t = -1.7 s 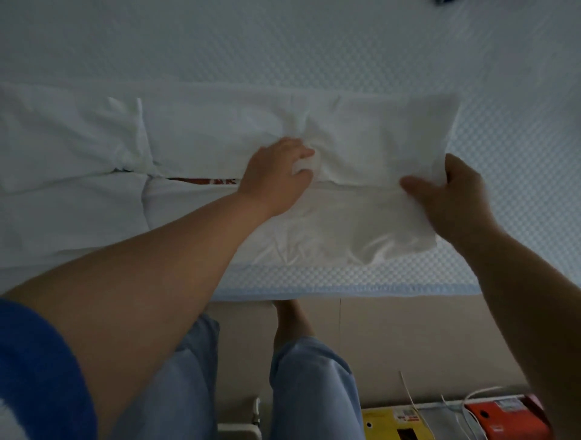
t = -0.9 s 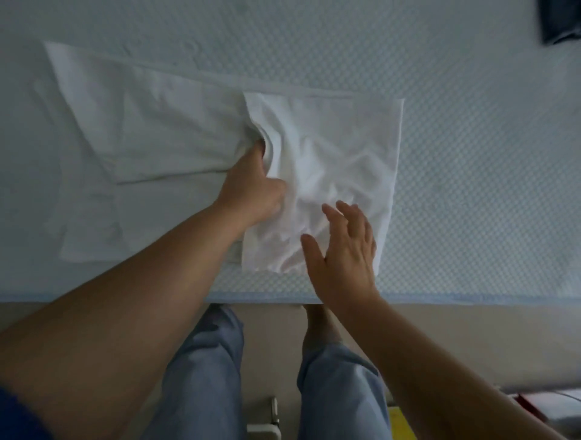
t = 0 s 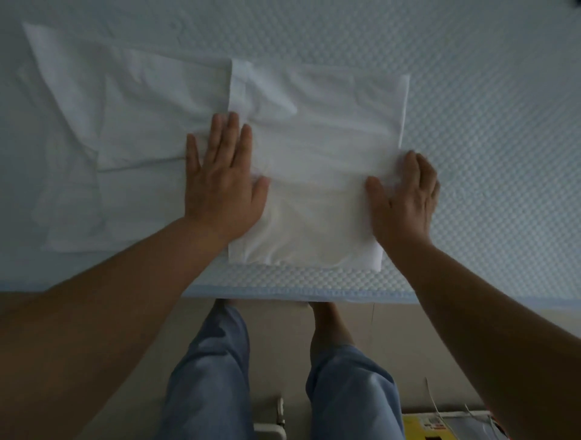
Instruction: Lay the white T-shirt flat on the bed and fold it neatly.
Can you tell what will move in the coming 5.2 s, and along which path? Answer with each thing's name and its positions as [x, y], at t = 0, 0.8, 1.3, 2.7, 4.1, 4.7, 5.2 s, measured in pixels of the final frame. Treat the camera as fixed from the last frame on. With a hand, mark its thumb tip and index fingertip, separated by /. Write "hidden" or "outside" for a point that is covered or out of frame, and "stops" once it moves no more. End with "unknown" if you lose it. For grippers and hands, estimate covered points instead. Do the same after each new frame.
white T-shirt with small dark print: [231, 159] [186, 155] [58, 126] [106, 137] outside [50, 104] outside
left hand: [263, 178]/[242, 128] [200, 134]/[210, 137] outside/[38, 172] [109, 235]/[61, 196] outside outside/[2, 145] outside
right hand: [368, 176]/[411, 148] [280, 155]/[297, 155] outside [159, 243]/[150, 192] unknown

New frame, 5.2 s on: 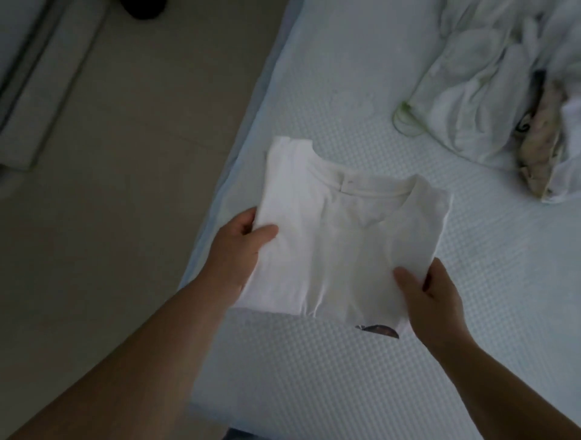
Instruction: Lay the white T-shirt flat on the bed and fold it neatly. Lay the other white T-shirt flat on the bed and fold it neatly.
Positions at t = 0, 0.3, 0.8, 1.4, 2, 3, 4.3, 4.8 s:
white T-shirt with small dark print: [340, 245] [346, 137] [346, 148] [394, 166] stops
white T-shirt with cartoon girl print: [556, 136] [556, 136] [556, 136] [556, 136] outside [485, 262] outside outside
left hand: [280, 224]/[284, 208] [288, 117]/[284, 117] [284, 178]/[261, 155] [422, 222]/[417, 200] [420, 231]/[407, 200] [457, 333]/[430, 282] unknown
right hand: [396, 263]/[403, 264] [400, 158]/[406, 159] [392, 203]/[406, 194] [528, 220]/[552, 202] [553, 240]/[555, 258] [508, 325]/[500, 325] unknown

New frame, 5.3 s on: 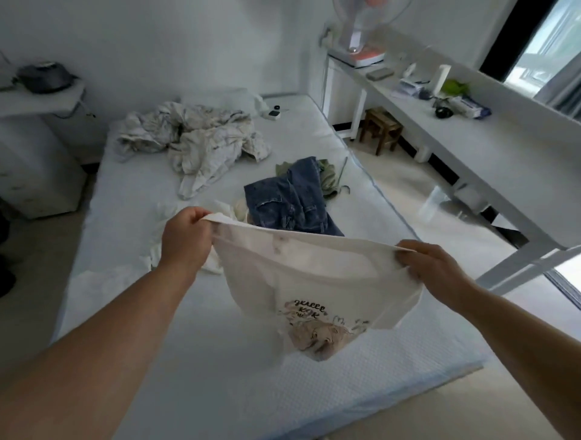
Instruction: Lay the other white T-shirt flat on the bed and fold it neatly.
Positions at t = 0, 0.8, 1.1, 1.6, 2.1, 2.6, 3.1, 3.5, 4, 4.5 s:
white T-shirt with cartoon girl print: [313, 286] [282, 252] [282, 277] [246, 319] [237, 314] [225, 322] [228, 313] [228, 310] [219, 334] [186, 330]
left hand: [210, 221]/[218, 218] [189, 160]/[176, 158] [191, 183]/[176, 196] [180, 211]/[182, 207] [170, 205]/[179, 203] [175, 206]/[186, 204] [172, 205]/[175, 202] [180, 215]/[185, 221] [257, 277]/[266, 270] [224, 250]/[239, 253]
right hand: [397, 259]/[399, 268] [392, 167]/[396, 165] [381, 216]/[401, 238] [336, 293]/[333, 287] [328, 318]/[317, 326] [316, 348]/[307, 351] [322, 310]/[321, 312] [313, 282]/[314, 287] [281, 282]/[278, 284] [247, 285]/[235, 287]

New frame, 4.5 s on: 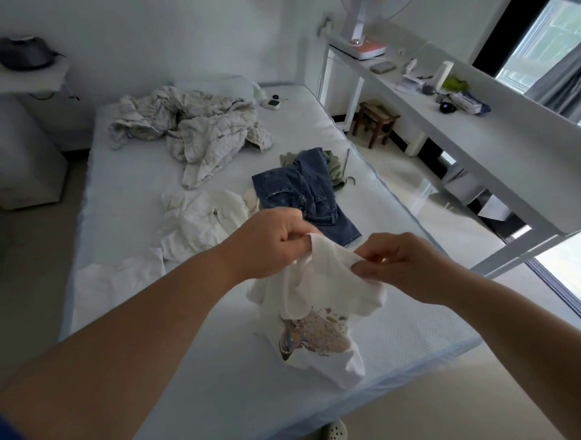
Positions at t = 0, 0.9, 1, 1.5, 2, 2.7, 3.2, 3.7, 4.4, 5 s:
white T-shirt with cartoon girl print: [318, 308] [364, 278] [366, 281] [410, 265] [555, 167] [374, 236] [268, 299] [250, 315] [262, 324] [282, 345]
left hand: [322, 234]/[332, 237] [267, 183]/[273, 186] [279, 179]/[283, 181] [351, 175]/[342, 187] [522, 31]/[502, 50] [295, 195]/[292, 199] [182, 277]/[189, 275] [166, 296]/[173, 289] [199, 409]/[196, 416] [238, 426]/[240, 428]
right hand: [346, 267]/[342, 268] [508, 202]/[509, 202] [499, 231]/[507, 235] [514, 241]/[514, 238] outside [415, 283]/[423, 290] [229, 396]/[235, 406] [194, 409]/[199, 412] [287, 415]/[300, 411] [302, 420]/[307, 406]

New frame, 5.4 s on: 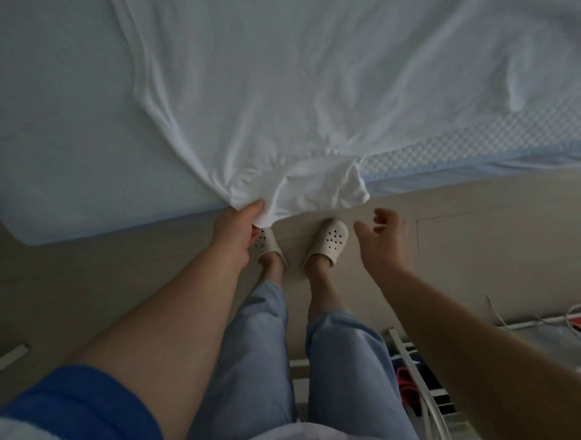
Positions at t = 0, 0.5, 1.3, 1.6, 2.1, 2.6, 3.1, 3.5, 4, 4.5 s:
white T-shirt with cartoon girl print: [327, 73] outside outside outside outside outside outside outside outside outside
left hand: [262, 201]/[260, 200] [295, 192]/[286, 201] outside outside outside outside outside outside outside outside
right hand: [355, 220]/[372, 208] [405, 193]/[411, 201] outside outside outside outside outside outside outside outside

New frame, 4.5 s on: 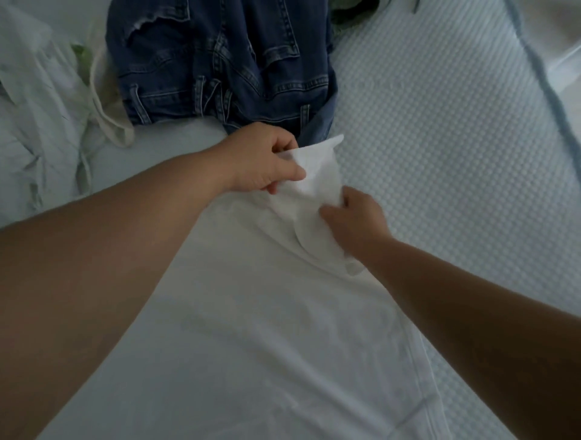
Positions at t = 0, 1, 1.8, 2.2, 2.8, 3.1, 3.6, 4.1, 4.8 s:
white T-shirt with cartoon girl print: [236, 327] [257, 297] [240, 286] [206, 303] [203, 304] [195, 311] [204, 292] [200, 297] [181, 390]
left hand: [308, 172]/[299, 170] [260, 131]/[247, 152] [209, 156]/[214, 146] [148, 208]/[133, 208] [109, 213]/[85, 185] [95, 207]/[73, 217] [76, 170]/[64, 177] [80, 177]/[73, 184] [57, 324]/[73, 319]
right hand: [324, 204]/[330, 208] [316, 121]/[330, 126] [301, 107]/[325, 101] [324, 153]/[327, 134] [323, 127]/[337, 102] [327, 118]/[333, 116] [334, 107]/[336, 107] [330, 109]/[334, 98] [371, 244]/[361, 238]

